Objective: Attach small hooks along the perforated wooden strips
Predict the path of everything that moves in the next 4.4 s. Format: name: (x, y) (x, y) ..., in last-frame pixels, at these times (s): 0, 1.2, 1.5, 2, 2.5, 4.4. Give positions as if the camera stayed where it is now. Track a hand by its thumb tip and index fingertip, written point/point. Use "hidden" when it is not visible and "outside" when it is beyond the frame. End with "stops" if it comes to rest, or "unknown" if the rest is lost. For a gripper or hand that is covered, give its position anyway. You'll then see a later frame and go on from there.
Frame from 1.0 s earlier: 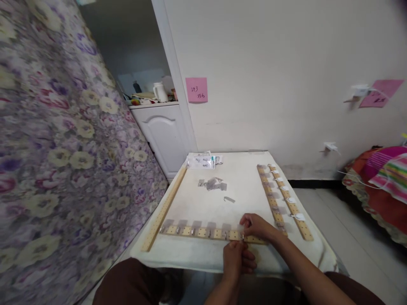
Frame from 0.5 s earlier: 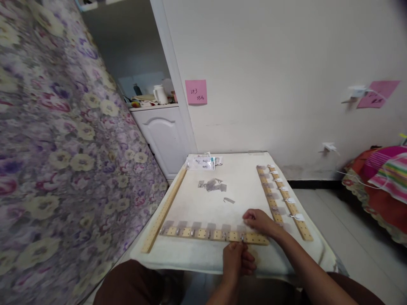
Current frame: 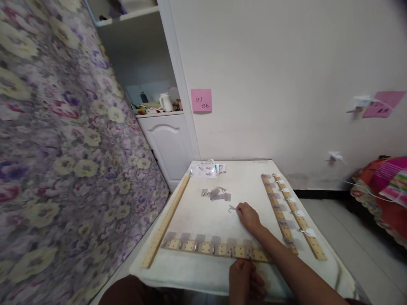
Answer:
clear adhesive hook: (233, 208) (277, 249) (275, 252) (273, 252) stops
left hand: (252, 263)/(254, 267) (278, 277)/(275, 276) (272, 261)/(274, 266) (273, 259)/(275, 264) (272, 255)/(274, 263) (271, 255)/(274, 264)
right hand: (240, 213)/(238, 212) (275, 241)/(279, 248) (273, 243)/(277, 250) (268, 242)/(269, 247) (273, 247)/(267, 247) (272, 252)/(266, 244)

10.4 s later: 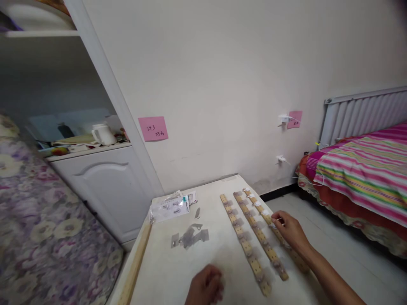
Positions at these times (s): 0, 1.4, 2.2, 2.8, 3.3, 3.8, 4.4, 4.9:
clear adhesive hook: (197, 213) (229, 200) (224, 195) stops
right hand: (276, 220)/(274, 223) (234, 205)/(235, 206) (227, 190)/(226, 190) (229, 191)/(227, 192) (229, 193)/(227, 194) (228, 194)/(227, 195) stops

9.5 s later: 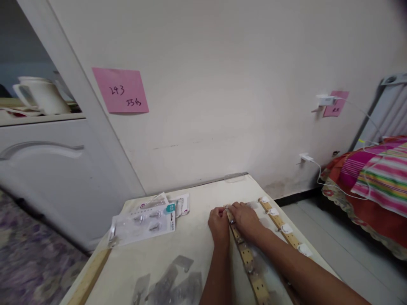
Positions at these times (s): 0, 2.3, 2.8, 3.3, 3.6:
bare perforated wooden strip: (92, 279) (92, 279) outside outside outside
clear adhesive hook: (228, 208) (235, 223) stops
left hand: (225, 211)/(226, 211) outside unknown

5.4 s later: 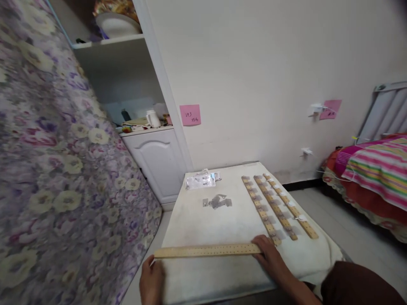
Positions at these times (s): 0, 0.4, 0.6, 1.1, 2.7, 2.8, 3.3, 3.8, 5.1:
bare perforated wooden strip: (209, 251) (208, 254) (208, 258) (205, 261) (197, 273) stops
clear adhesive hook: hidden hidden hidden hidden (226, 213) (222, 219) (177, 265) (157, 284) (157, 286)
right hand: (258, 254)/(252, 246) (263, 247)/(254, 245) (263, 251)/(254, 249) (262, 251)/(253, 251) (231, 211)/(231, 213) (225, 218)/(225, 217) (180, 260)/(177, 257) (163, 272)/(157, 273) (162, 276)/(160, 269)

